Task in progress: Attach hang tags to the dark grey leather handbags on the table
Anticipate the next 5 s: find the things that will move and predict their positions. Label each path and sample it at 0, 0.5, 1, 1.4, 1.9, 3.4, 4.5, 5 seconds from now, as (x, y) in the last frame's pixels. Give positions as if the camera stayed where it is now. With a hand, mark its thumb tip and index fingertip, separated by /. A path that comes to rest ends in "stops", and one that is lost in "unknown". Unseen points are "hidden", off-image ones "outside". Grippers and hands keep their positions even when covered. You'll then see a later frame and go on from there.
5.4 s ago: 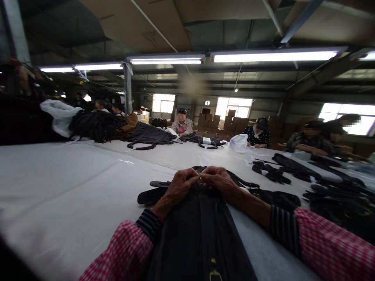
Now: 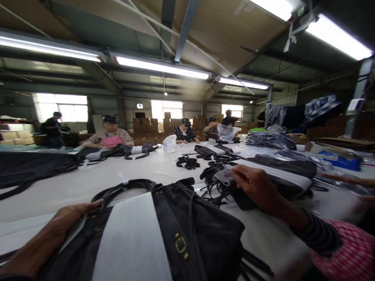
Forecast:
dark grey leather handbag with white wrap: hidden (149, 263) (130, 257) stops
translucent greyish barcode tag: (226, 175) (131, 205) (109, 172) (116, 181) (118, 200) (129, 207) hidden (128, 210)
right hand: (232, 175)/(229, 176) (140, 199)/(146, 195) (119, 171)/(120, 168) (125, 181)/(128, 178) (134, 197)/(133, 201) (109, 203)/(111, 203) unknown

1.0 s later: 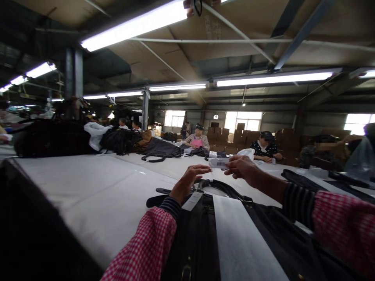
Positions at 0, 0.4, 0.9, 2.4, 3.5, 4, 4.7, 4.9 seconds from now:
translucent greyish barcode tag: (219, 163) (220, 172) (218, 186) (222, 196) hidden (223, 199) (223, 199) (218, 196)
right hand: (225, 165)/(228, 163) (227, 175)/(228, 173) (230, 191)/(228, 193) (209, 186)/(210, 186) unknown

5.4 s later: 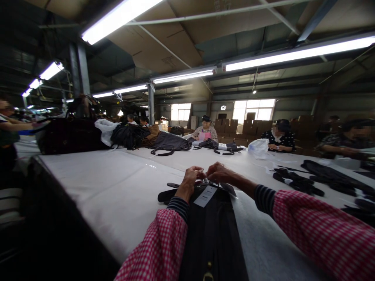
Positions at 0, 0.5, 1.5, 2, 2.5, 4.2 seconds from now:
translucent greyish barcode tag: (229, 189) (227, 189) (222, 188) (215, 177) (208, 176) hidden
left hand: (204, 172)/(202, 170) (205, 176)/(207, 174) (207, 171)/(205, 167) (209, 175)/(207, 165) (205, 167)/(198, 161) (187, 168)/(185, 159)
right hand: (210, 179)/(208, 179) (210, 180)/(209, 183) (211, 184)/(207, 177) (218, 178)/(217, 179) (208, 171)/(207, 171) (229, 182)/(230, 183)

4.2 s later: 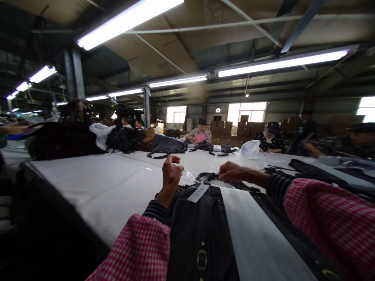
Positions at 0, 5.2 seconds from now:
left hand: (183, 169)/(181, 161) (260, 251)/(277, 244)

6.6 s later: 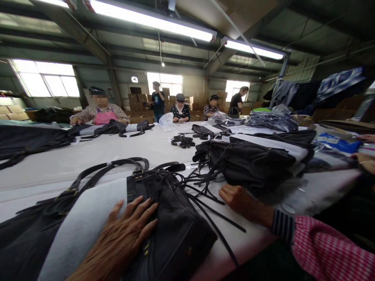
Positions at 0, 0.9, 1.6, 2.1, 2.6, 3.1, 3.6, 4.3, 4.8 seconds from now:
dark grey leather handbag with white wrap: (97, 230) (104, 241) (104, 241) (118, 222) (109, 221) (94, 232) (82, 240) stops
white barcode hang tag: hidden hidden (112, 197) (119, 188) (120, 190) hidden hidden (98, 189) (89, 189)
left hand: (138, 232)/(160, 222) (178, 138)/(180, 153) (49, 178)/(60, 185) (65, 199)/(48, 214) (46, 211)/(65, 200) (52, 211)/(65, 199) (57, 204)/(69, 200) (39, 193)/(43, 197) (33, 196)/(38, 199)
right hand: (227, 193)/(225, 201) (169, 140)/(165, 125) (58, 178)/(80, 178) (86, 189)/(90, 192) (91, 190)/(96, 192) (73, 198)/(78, 202) (70, 196)/(73, 200) (65, 193)/(64, 195) (43, 197)/(58, 195)

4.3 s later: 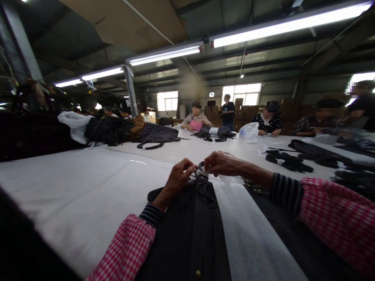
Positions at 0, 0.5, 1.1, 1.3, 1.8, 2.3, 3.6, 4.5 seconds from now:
white barcode hang tag: (230, 180) (227, 177) (224, 181) (221, 179) (205, 189) (212, 186) (194, 189) (193, 190)
left hand: (196, 166)/(195, 170) (199, 167)/(196, 170) (200, 169)/(198, 171) (201, 169)/(198, 173) (203, 175)/(199, 176) (204, 176)/(201, 177) (201, 171)/(200, 174) (202, 172)/(200, 176)
right hand: (209, 173)/(206, 174) (200, 170)/(205, 172) (199, 169)/(201, 171) (198, 166)/(204, 172) (204, 177)/(202, 175) (219, 181)/(219, 180) (200, 169)/(205, 171) (200, 172)/(203, 175)

